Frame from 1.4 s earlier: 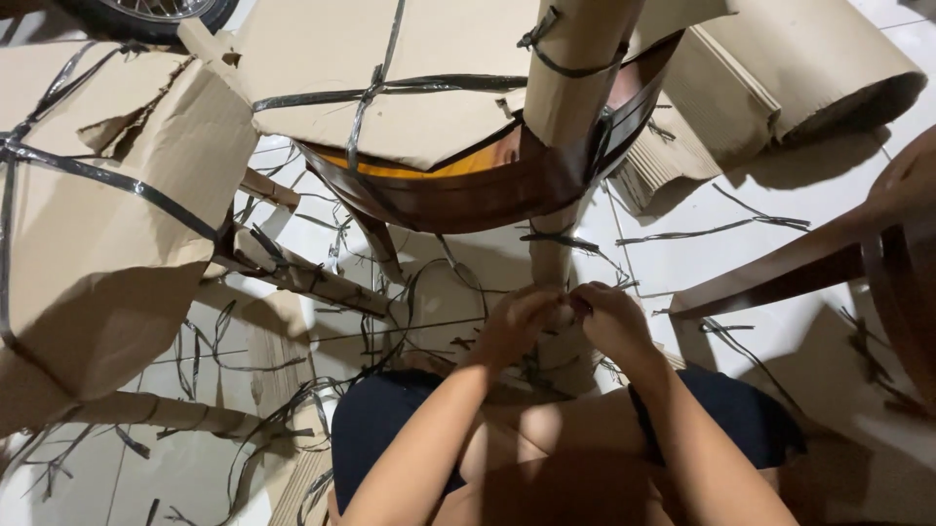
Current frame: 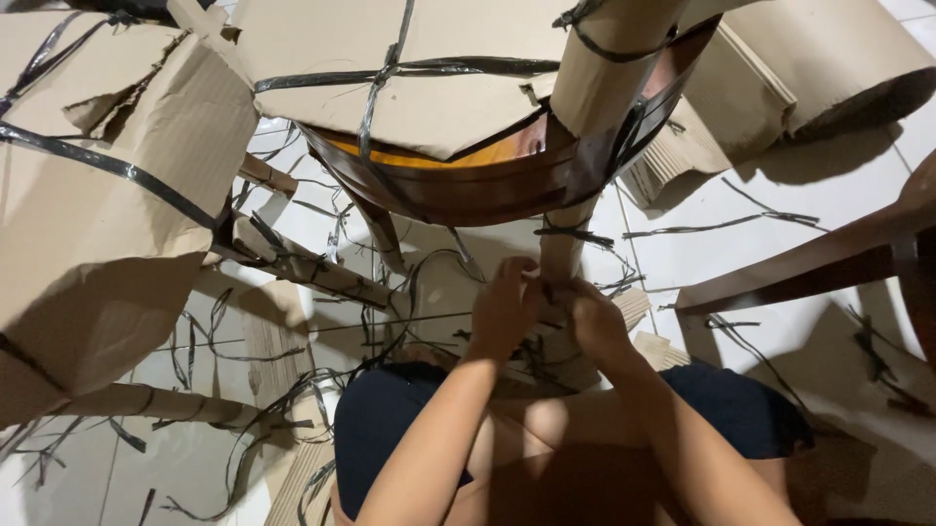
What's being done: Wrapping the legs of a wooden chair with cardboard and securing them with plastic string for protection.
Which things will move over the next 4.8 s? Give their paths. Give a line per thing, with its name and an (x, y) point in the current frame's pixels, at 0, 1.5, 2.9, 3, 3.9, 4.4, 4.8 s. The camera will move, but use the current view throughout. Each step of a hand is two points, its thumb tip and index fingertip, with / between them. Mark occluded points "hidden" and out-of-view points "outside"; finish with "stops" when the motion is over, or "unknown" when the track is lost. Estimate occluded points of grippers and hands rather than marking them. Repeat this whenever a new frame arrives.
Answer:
short black plastic string: (550, 289) (575, 282) (554, 278) (555, 279) (550, 280) (552, 285) (562, 278)
left hand: (537, 279)/(531, 268) (570, 296)/(577, 280) (533, 279)/(535, 263) (542, 285)/(539, 263) (550, 284)/(530, 268) (549, 286)/(523, 280) (518, 281)/(502, 270)
right hand: (566, 306)/(558, 303) (580, 298)/(577, 294) (566, 286)/(564, 297) (567, 288)/(567, 298) (563, 289)/(563, 283) (559, 288)/(557, 286) (604, 283)/(595, 279)

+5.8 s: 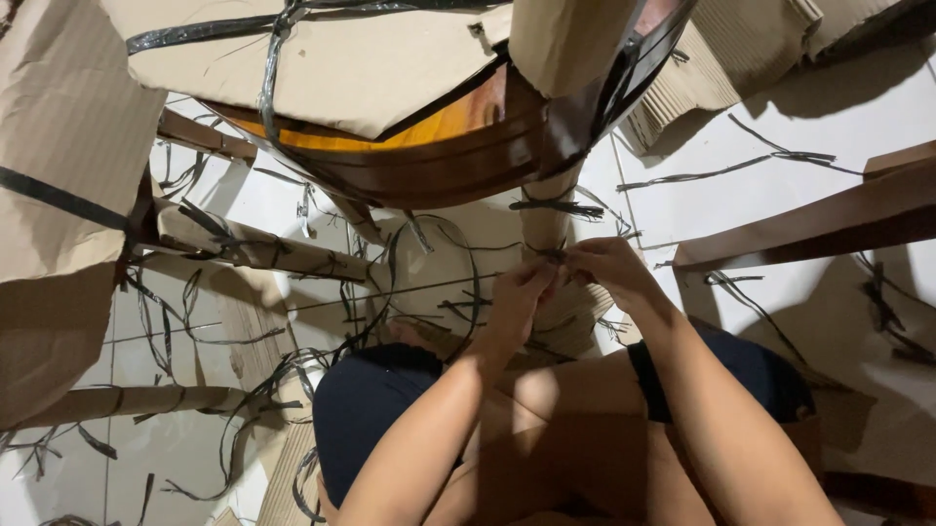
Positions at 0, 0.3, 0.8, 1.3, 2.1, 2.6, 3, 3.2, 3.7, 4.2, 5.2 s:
knotted black plastic string: (730, 169) (730, 169) (730, 169) (730, 169) (730, 169) (660, 210) (547, 304) (526, 300) (664, 220) (572, 207) (547, 291)
left hand: (556, 260)/(557, 280) (548, 261)/(550, 273) (544, 263)/(548, 279) (528, 259)/(530, 273) (589, 330)/(594, 317) (579, 303)/(571, 272) (550, 322)/(549, 311) (541, 303)/(539, 308) (524, 315)/(519, 305) (504, 247)/(507, 198) (533, 305)/(534, 308)
right hand: (564, 258)/(561, 260) (564, 257)/(568, 264) (558, 264)/(568, 271) (559, 251)/(564, 257) (637, 203)/(644, 185) (608, 252)/(599, 255) (542, 312)/(549, 291) (542, 321)/(563, 320) (672, 226)/(677, 224) (590, 210)/(582, 198) (564, 285)/(558, 283)

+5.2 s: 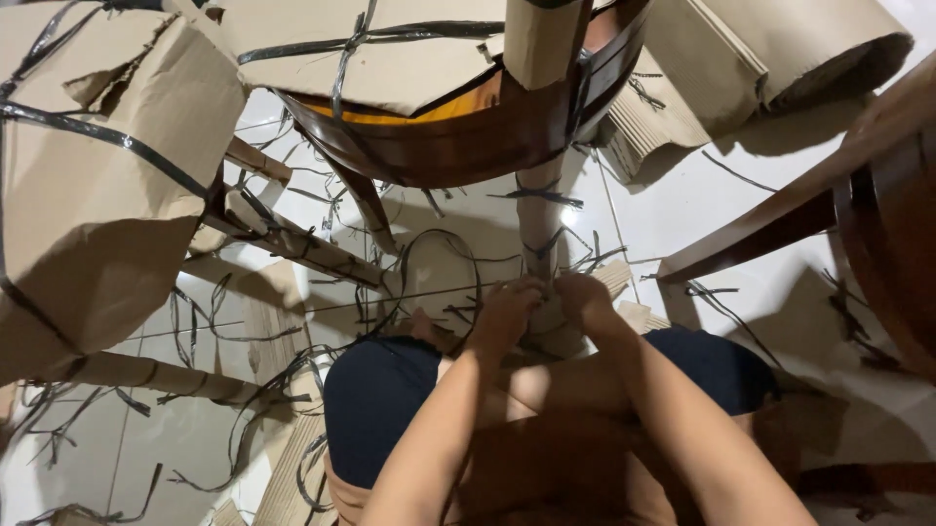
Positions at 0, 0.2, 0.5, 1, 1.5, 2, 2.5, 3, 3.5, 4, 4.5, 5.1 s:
knotted black plastic string: (547, 288) (541, 298) (542, 299) (534, 291) (539, 288) (547, 306) (548, 270) (549, 262) (548, 270) (553, 282) (552, 289) (551, 275)
left hand: (534, 299)/(535, 302) (538, 283)/(545, 286) (544, 294)/(550, 294) (527, 285)/(529, 279) (527, 279)/(528, 272) (543, 303)/(548, 311) (517, 288)/(523, 288) (524, 264)/(520, 285) (529, 279)/(536, 289) (556, 290)/(555, 283) (548, 295)/(548, 287) (548, 284)/(547, 290)
right hand: (564, 292)/(558, 291) (543, 323)/(543, 316) (543, 313)/(543, 294) (534, 291)/(532, 292) (543, 310)/(543, 299) (547, 314)/(548, 302) (585, 262)/(576, 257) (575, 267)/(565, 267) (574, 269)/(567, 273) (547, 291)/(556, 285) (551, 302)/(563, 296) (566, 281)/(564, 284)

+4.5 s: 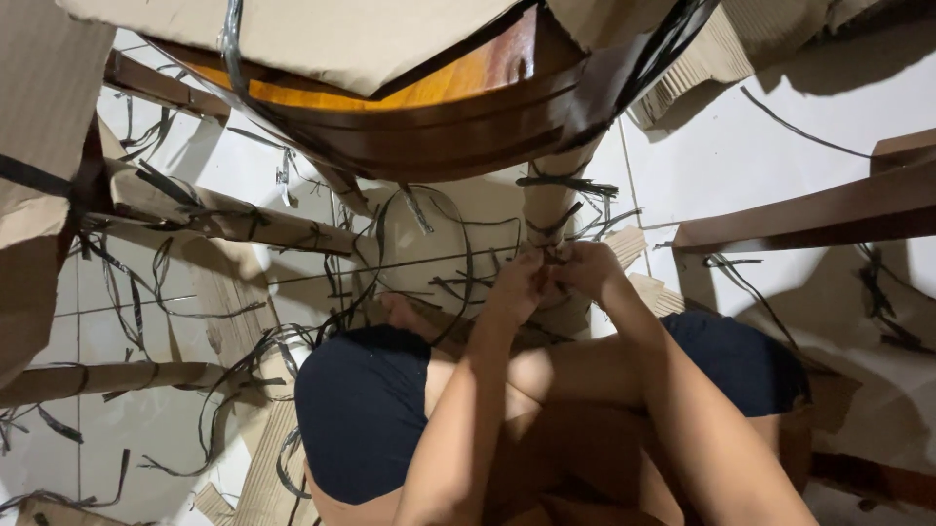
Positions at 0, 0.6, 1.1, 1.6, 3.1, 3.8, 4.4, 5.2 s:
left hand: (545, 261)/(545, 252) (547, 256)/(545, 262) (548, 257)/(549, 258) (547, 262)/(548, 267) (541, 265)/(547, 262) (552, 253)/(545, 256) (546, 259)/(540, 274) (542, 262)/(545, 266)
right hand: (549, 272)/(561, 263) (569, 253)/(566, 256) (558, 251)/(559, 240) (554, 252)/(580, 236) (566, 263)/(555, 251) (562, 258)/(554, 253) (556, 255)/(559, 249) (557, 252)/(560, 249)

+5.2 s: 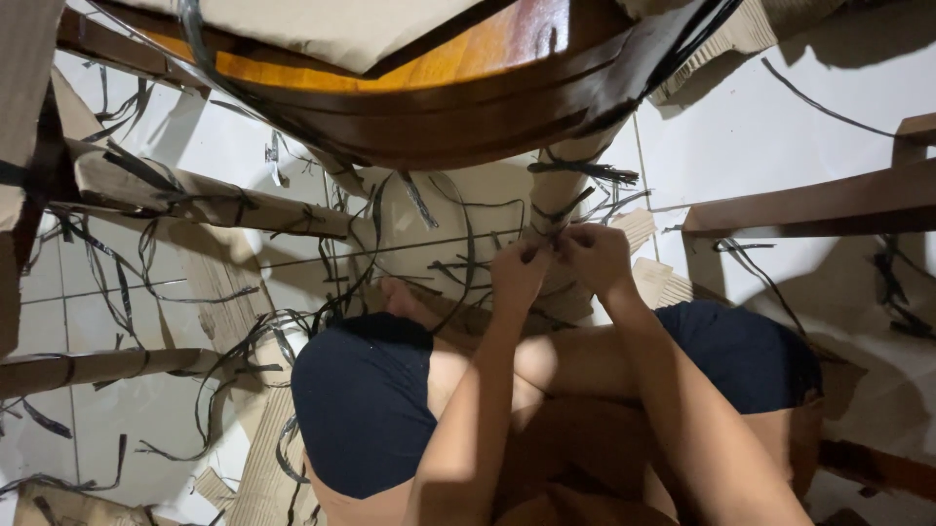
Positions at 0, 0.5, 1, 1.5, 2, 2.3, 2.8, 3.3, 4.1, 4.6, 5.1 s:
left hand: (542, 250)/(545, 254) (542, 245)/(542, 262) (541, 247)/(541, 255) (545, 243)/(545, 242) (542, 246)/(549, 243) (555, 240)/(546, 236) (560, 239)/(559, 240) (554, 247)/(558, 248) (557, 252)/(550, 245) (545, 243)/(547, 242) (528, 235)/(535, 251)

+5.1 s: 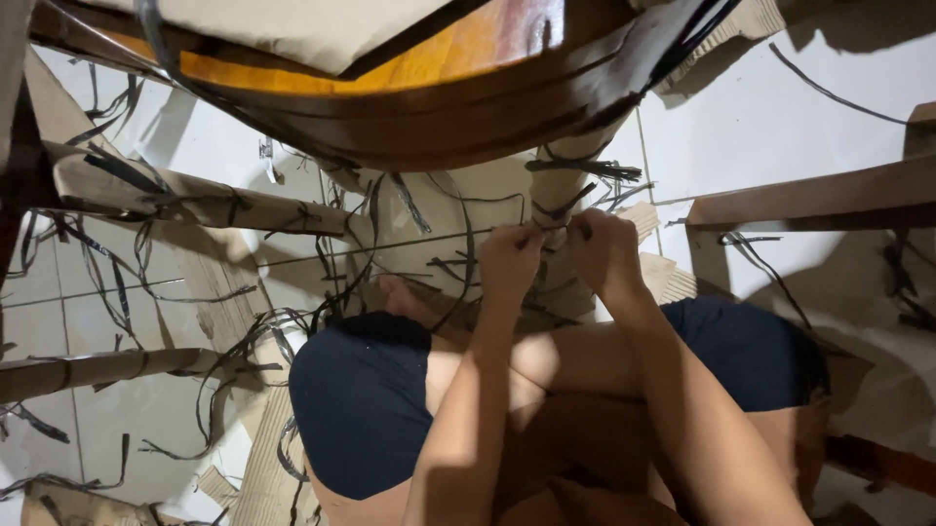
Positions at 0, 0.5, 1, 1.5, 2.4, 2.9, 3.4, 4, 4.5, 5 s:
knotted black plastic string: (556, 232) (568, 239) (563, 246) (562, 241) (552, 243) (553, 242) (556, 242) (556, 246) (551, 252) (534, 246)
left hand: (530, 232)/(537, 248) (551, 242)/(552, 236) (564, 237)/(560, 237) (556, 240)/(552, 240) (547, 243)/(542, 234) (540, 241)/(539, 237) (548, 246)/(543, 240) (540, 240)/(538, 235) (523, 228)/(524, 222) (457, 259)/(464, 248)
right hand: (572, 229)/(571, 230) (566, 245)/(572, 242) (560, 249)/(565, 257) (562, 243)/(568, 234) (548, 242)/(554, 231) (556, 247)/(559, 231) (555, 244)/(561, 234) (559, 252)/(566, 247) (581, 227)/(579, 223) (535, 274)/(544, 278)

